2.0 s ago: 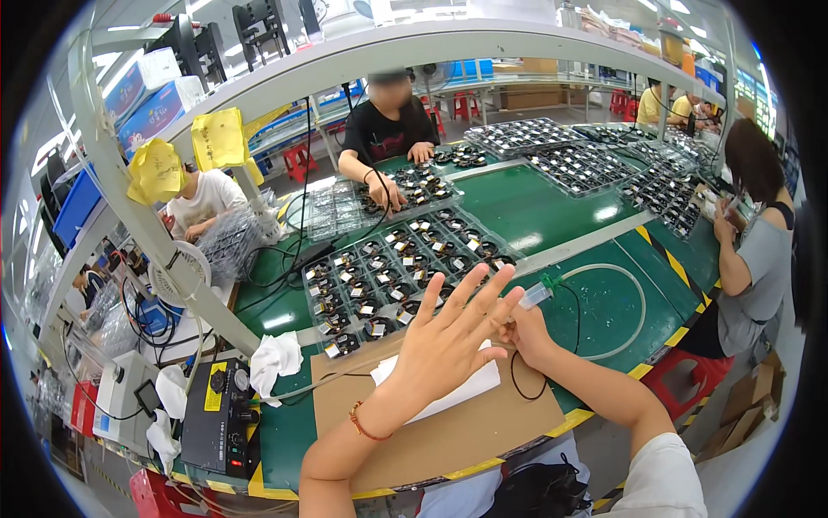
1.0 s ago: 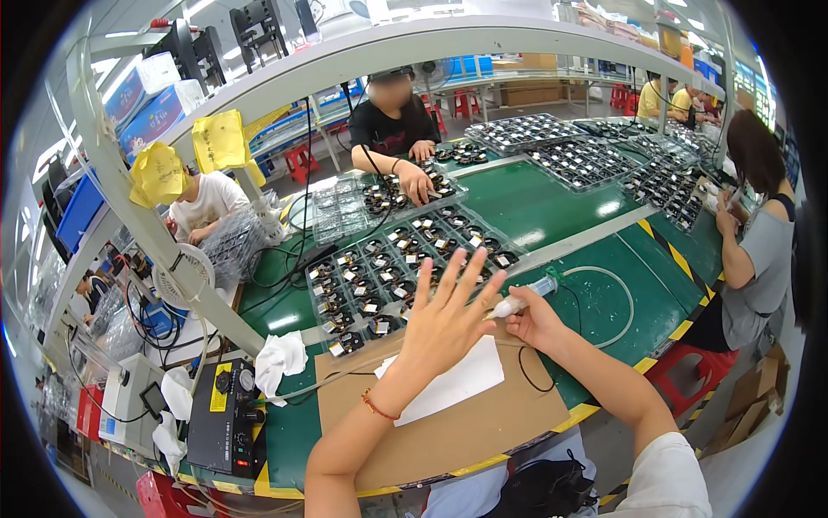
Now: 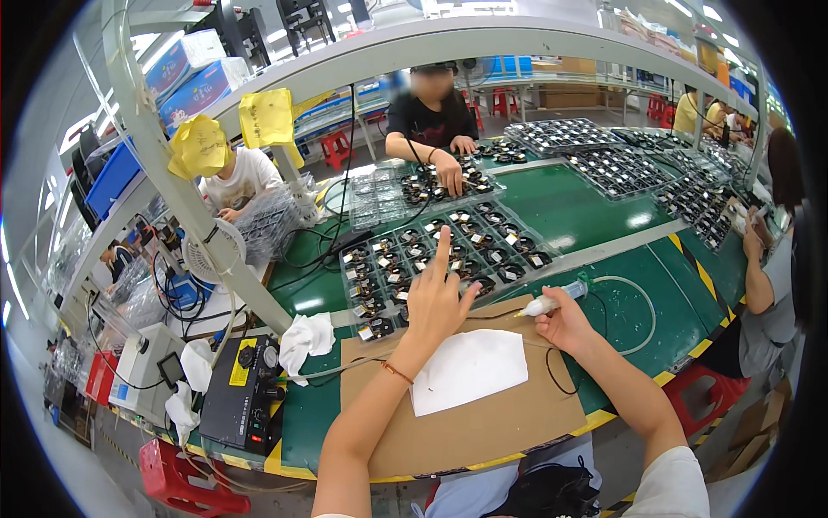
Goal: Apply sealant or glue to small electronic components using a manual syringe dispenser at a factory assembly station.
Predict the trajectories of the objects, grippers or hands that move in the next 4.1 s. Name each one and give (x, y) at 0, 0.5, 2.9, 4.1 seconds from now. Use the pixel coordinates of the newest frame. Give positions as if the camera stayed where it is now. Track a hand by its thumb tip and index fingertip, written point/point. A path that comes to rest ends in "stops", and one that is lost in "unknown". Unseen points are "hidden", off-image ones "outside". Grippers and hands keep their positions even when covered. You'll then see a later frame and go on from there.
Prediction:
left hand: (466, 287)/(453, 278) (449, 288)/(443, 288) (479, 296)/(456, 313) (479, 314)/(475, 276)

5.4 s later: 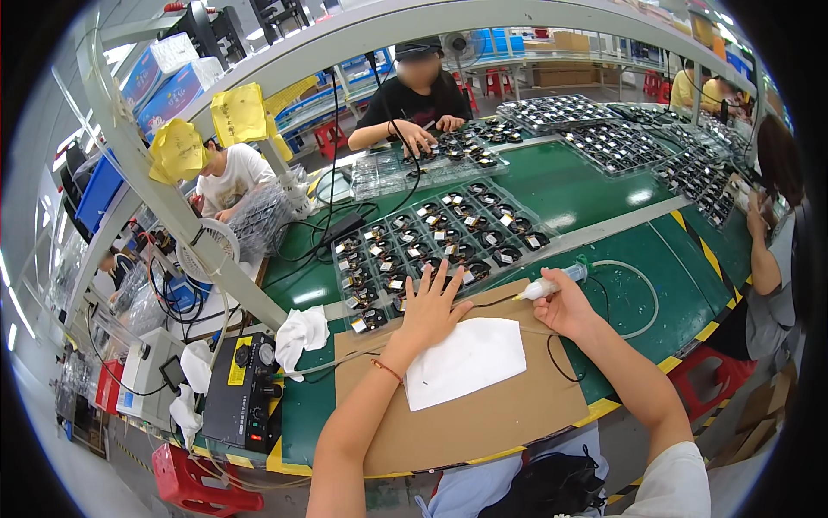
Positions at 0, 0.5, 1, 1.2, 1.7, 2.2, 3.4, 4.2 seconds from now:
round black electronic component: (380, 249) (380, 249) (380, 249) (380, 249) (380, 249) (380, 249) (369, 246) (447, 424)

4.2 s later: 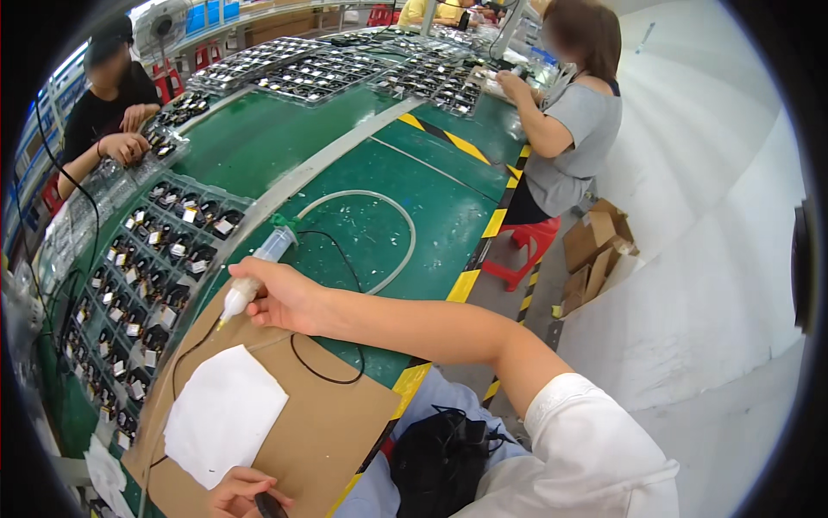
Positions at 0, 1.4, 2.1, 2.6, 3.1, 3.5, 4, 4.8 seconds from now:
round black electronic component: (269, 505) (256, 494) (256, 500) (256, 497) hidden hidden hidden (258, 492)
left hand: (259, 505)/(261, 480) (270, 500)/(260, 491) (274, 502)/(268, 487) (269, 511)/(271, 485) (289, 514)/(276, 501) (281, 517)/(262, 501) (286, 510)/(268, 499) (277, 500)/(260, 475)

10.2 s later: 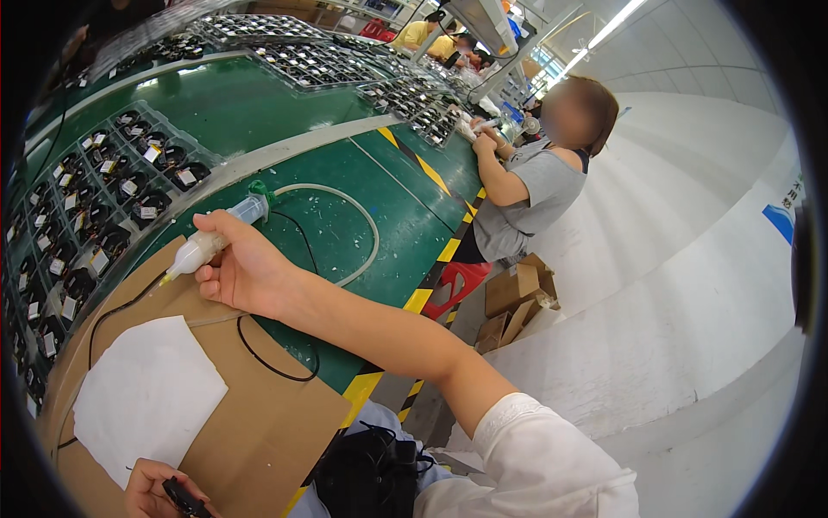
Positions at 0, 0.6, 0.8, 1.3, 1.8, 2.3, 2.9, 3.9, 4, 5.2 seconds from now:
glue syringe dispenser with hose: hidden (224, 233) (218, 234) (227, 306) (303, 506) (296, 512) (296, 511) outside stops
round black electronic component: (186, 500) (193, 498) (195, 500) (227, 499) (216, 483) (218, 483) (213, 483) (215, 479) stops
left hand: (207, 516)/(183, 475) outside/(183, 467) (199, 507)/(180, 462) outside/(218, 470) (248, 510)/(201, 462) (248, 507)/(198, 461) (244, 509)/(195, 464) (244, 505)/(196, 462) stops

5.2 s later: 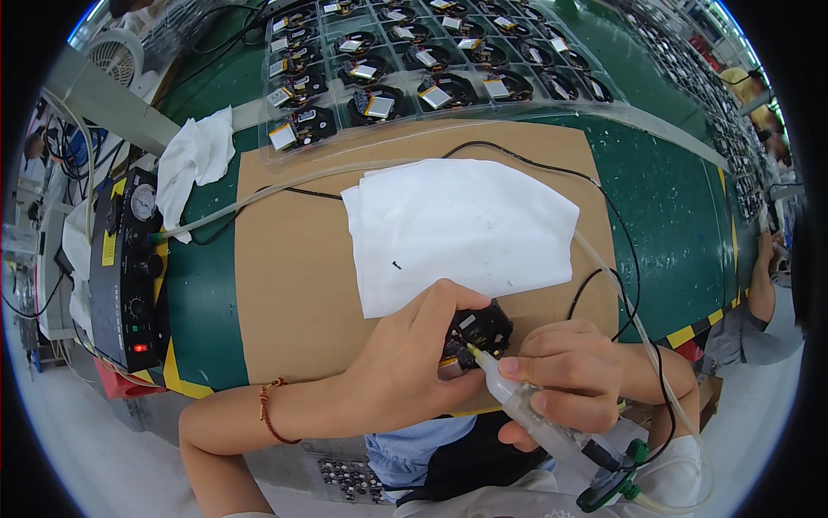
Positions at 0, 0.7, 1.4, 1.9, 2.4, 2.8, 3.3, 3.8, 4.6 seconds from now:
glue syringe dispenser with hose: (551, 425) (534, 426) (537, 426) (542, 425) (550, 420) (559, 414) (573, 404) (587, 388) (591, 379)
left hand: (475, 371)/(478, 307) (494, 376)/(466, 306) (485, 369)/(465, 300) (484, 371)/(465, 302) (480, 375)/(467, 311) (480, 379)/(469, 314) stops
right hand: (498, 431)/(538, 399) (492, 419)/(529, 409) (493, 422)/(531, 406) (497, 423)/(533, 401) (500, 423)/(536, 393) (505, 426)/(543, 384) (515, 425)/(543, 376) (522, 417)/(564, 347) (526, 410)/(576, 332)

